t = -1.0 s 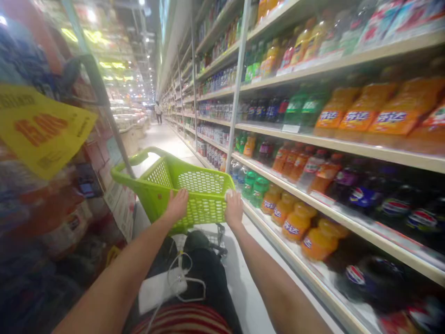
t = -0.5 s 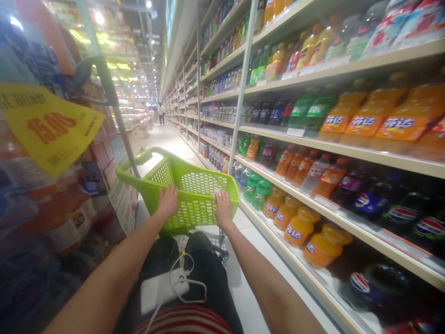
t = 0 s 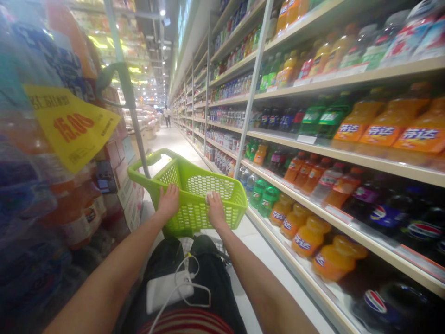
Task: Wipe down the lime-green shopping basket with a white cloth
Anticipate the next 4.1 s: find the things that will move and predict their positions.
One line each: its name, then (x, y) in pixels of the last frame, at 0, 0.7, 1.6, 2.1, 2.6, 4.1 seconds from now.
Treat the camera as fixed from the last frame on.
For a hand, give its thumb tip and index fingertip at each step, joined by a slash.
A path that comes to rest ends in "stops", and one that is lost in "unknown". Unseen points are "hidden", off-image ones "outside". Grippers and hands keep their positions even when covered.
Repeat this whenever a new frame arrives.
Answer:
white cloth: (210, 198) (199, 194) (183, 188) (178, 187) (184, 185) (143, 153)
left hand: (174, 203)/(179, 188) (167, 199)/(170, 186) (158, 200)/(160, 184) (148, 194)/(148, 183) (154, 195)/(154, 179) (154, 192)/(150, 174)
right hand: (213, 207)/(208, 195) (202, 206)/(196, 193) (186, 198)/(180, 187) (181, 197)/(175, 187) (185, 195)/(181, 185) (153, 165)/(140, 158)

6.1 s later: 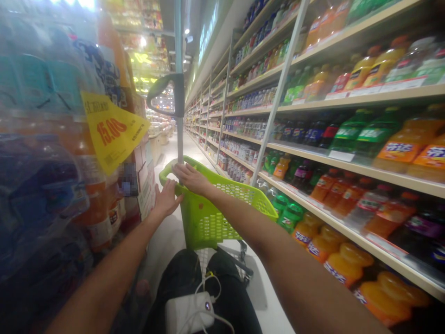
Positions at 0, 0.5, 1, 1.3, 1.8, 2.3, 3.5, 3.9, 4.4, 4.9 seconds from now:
white cloth: (176, 168) (174, 157) (175, 143) (174, 165) (174, 162) (176, 142) (176, 176) (192, 187) (193, 185) (199, 188)
left hand: (182, 194)/(177, 181) (181, 193)/(177, 181) (182, 188)/(175, 175) (180, 189)/(172, 175) (181, 189)/(172, 174) (181, 184)/(172, 168) (180, 194)/(174, 178) (182, 196)/(175, 181) (187, 198)/(189, 183) (189, 199)/(193, 187)
right hand: (184, 180)/(172, 172) (183, 168)/(170, 159) (184, 157)/(171, 147) (183, 176)/(169, 169) (183, 174)/(171, 166) (185, 155)/(173, 145) (183, 189)/(173, 180) (195, 196)/(188, 188) (194, 193)/(189, 185) (201, 198)/(197, 189)

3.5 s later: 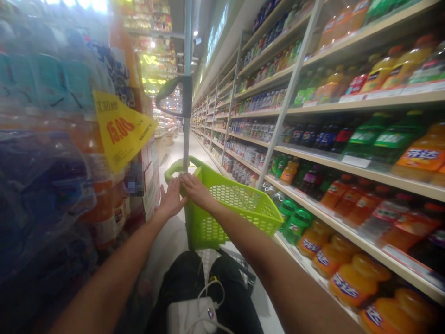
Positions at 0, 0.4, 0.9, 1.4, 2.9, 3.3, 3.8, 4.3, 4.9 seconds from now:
white cloth: (182, 176) (198, 188) (198, 186) (205, 190) (222, 198) (236, 202) (269, 211) (250, 206) (238, 204)
left hand: (186, 195)/(180, 178) (187, 197)/(181, 181) (192, 199)/(195, 184) (195, 200)/(199, 188) (212, 211)/(216, 198) (220, 213)/(225, 200) (222, 214)/(227, 201) (219, 212)/(223, 199) (204, 205)/(206, 192)
right hand: (188, 189)/(179, 180) (201, 198)/(193, 188) (200, 194)/(195, 186) (207, 199)/(203, 190) (224, 206)/(219, 197) (239, 212)/(233, 202) (272, 219)/(267, 209) (253, 215)/(248, 205) (239, 211)/(234, 201)

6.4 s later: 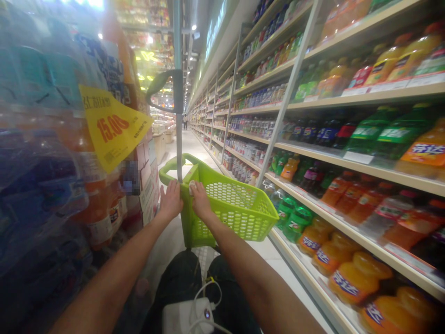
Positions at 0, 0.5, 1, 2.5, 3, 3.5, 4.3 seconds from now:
white cloth: (192, 186) (185, 181) (185, 183) (181, 213) (185, 203) (194, 195) (203, 199)
left hand: (179, 198)/(179, 183) (176, 197)/(178, 182) (178, 198)/(180, 182) (170, 219)/(170, 202) (177, 219)/(177, 201) (185, 219)/(185, 203) (191, 222)/(193, 204)
right hand: (195, 197)/(190, 185) (185, 191)/(181, 180) (188, 194)/(184, 182) (185, 222)/(177, 216) (188, 216)/(181, 208) (198, 205)/(192, 197) (206, 210)/(199, 201)

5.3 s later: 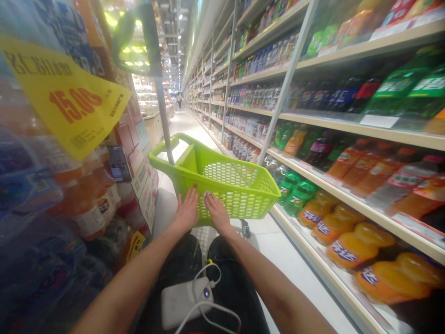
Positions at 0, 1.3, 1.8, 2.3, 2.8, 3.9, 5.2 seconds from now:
white cloth: (207, 197) (224, 193) (240, 191) (244, 202) (241, 201) (276, 196) (253, 203)
left hand: (194, 212)/(198, 193) (212, 211)/(220, 195) (222, 211)/(229, 196) (240, 218)/(236, 206) (245, 212)/(242, 213) (242, 221)/(240, 209) (235, 213)/(243, 203)
right hand: (211, 208)/(203, 200) (228, 206)/(221, 196) (245, 203)/(238, 193) (247, 218)/(242, 203) (241, 215)/(245, 200) (275, 211)/(274, 195) (257, 218)/(249, 205)

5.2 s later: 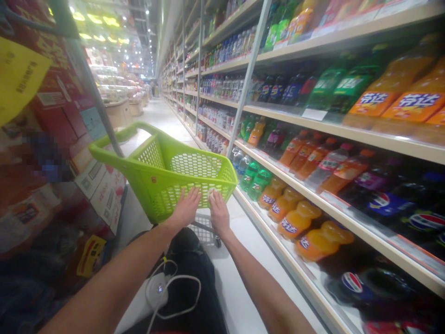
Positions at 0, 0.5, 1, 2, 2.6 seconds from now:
white cloth: (212, 194) (200, 198) (189, 189) (165, 192) (160, 196)
left hand: (193, 206)/(201, 194) (183, 207)/(191, 194) (171, 206)/(179, 192) (150, 206)/(157, 192) (142, 208)/(149, 192)
right hand: (215, 208)/(208, 196) (203, 210)/(195, 200) (191, 200)/(184, 193) (173, 205)/(161, 196) (165, 207)/(155, 200)

